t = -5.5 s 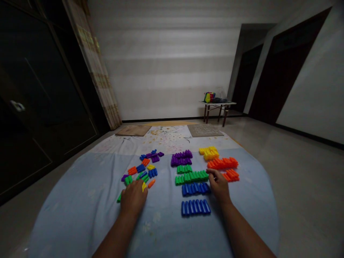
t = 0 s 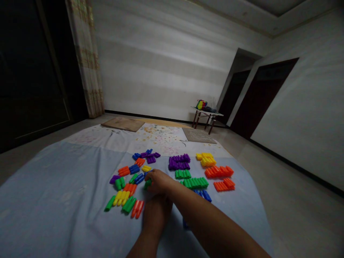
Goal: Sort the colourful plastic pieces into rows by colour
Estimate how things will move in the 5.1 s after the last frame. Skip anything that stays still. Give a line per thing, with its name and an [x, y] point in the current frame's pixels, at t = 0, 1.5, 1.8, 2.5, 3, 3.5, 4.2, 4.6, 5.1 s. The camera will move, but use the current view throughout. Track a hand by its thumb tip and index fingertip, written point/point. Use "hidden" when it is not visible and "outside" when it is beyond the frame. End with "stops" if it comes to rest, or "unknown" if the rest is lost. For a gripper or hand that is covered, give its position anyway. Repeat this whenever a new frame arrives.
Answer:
green plastic piece: [148, 183] [186, 171] [179, 179] [182, 178] hidden hidden hidden hidden hidden
left hand: [168, 197]/[168, 200] [170, 195]/[167, 205] [169, 194]/[167, 204] [169, 194]/[167, 204] [170, 194]/[166, 205] [170, 193]/[165, 205] [170, 194]/[166, 205] [169, 196]/[166, 206] [173, 200]/[172, 207]
right hand: [150, 189]/[145, 180] [185, 174]/[184, 165] [178, 186]/[180, 179] [180, 184]/[177, 176] [214, 181]/[210, 178] [193, 190]/[189, 190] [190, 194]/[184, 193] [191, 194]/[185, 193] [219, 186]/[214, 182]

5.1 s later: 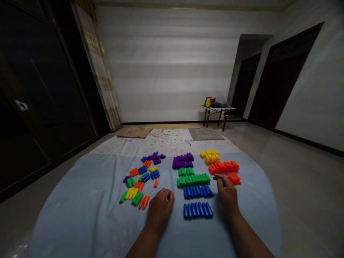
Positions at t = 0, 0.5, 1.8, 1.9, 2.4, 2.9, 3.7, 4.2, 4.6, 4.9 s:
green plastic piece: [131, 182] [131, 182] [129, 183] [129, 183] [167, 186] [170, 188] [197, 173] [200, 174] hidden hidden
green plastic piece: [138, 199] [138, 199] [138, 199] [138, 199] [138, 199] [138, 199] [138, 199] [138, 199] [138, 199] [146, 196]
wide yellow plastic piece: [131, 193] [132, 191] [149, 187] stops
left hand: [172, 193]/[172, 200] [134, 185]/[132, 179] unknown

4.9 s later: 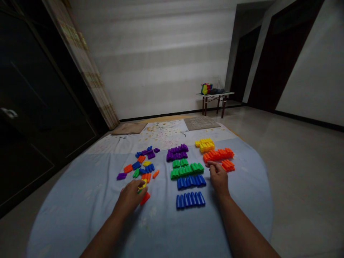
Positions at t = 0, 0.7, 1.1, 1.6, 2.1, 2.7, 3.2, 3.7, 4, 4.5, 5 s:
green plastic piece: [147, 190] [162, 184] [160, 184] [179, 166] [185, 166] hidden hidden hidden hidden hidden hidden
orange plastic piece: [145, 199] [145, 199] [145, 199] [145, 199] [145, 199] [145, 199] [145, 199] [144, 196] [155, 193] [158, 189] [164, 187]
left hand: [147, 187]/[146, 184] [161, 182]/[160, 178] [159, 190]/[163, 180] [179, 172]/[182, 161] [187, 172]/[188, 160] [172, 168]/[170, 161] [143, 175]/[141, 171] [146, 198]/[144, 190] [153, 193]/[155, 187] [161, 192]/[159, 179] [154, 183]/[156, 178]
right hand: [211, 166]/[208, 163] [211, 166]/[208, 163] [211, 165]/[207, 162] [211, 165]/[207, 162] [205, 167]/[201, 165] [202, 171]/[197, 171] [198, 174]/[193, 172] [210, 166]/[206, 164] [211, 166]/[208, 164] [209, 168]/[206, 165] [191, 175]/[187, 172]

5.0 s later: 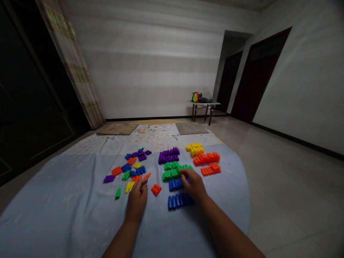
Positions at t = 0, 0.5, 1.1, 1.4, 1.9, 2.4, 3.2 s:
orange plastic piece: [156, 189] [156, 188] [211, 165] [213, 167] [214, 167] [214, 163] [212, 167]
right hand: [184, 176]/[180, 174] [155, 190]/[160, 188] [211, 169]/[211, 164] [213, 169]/[213, 165] [203, 175]/[205, 173] [216, 166]/[217, 162] [211, 172]/[213, 169]

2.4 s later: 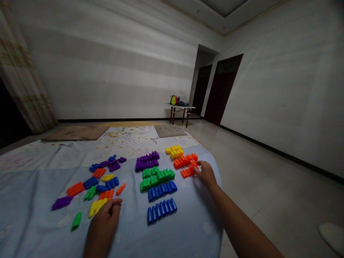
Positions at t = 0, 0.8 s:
right hand: [195, 167]/[196, 163] [191, 174]/[192, 171]

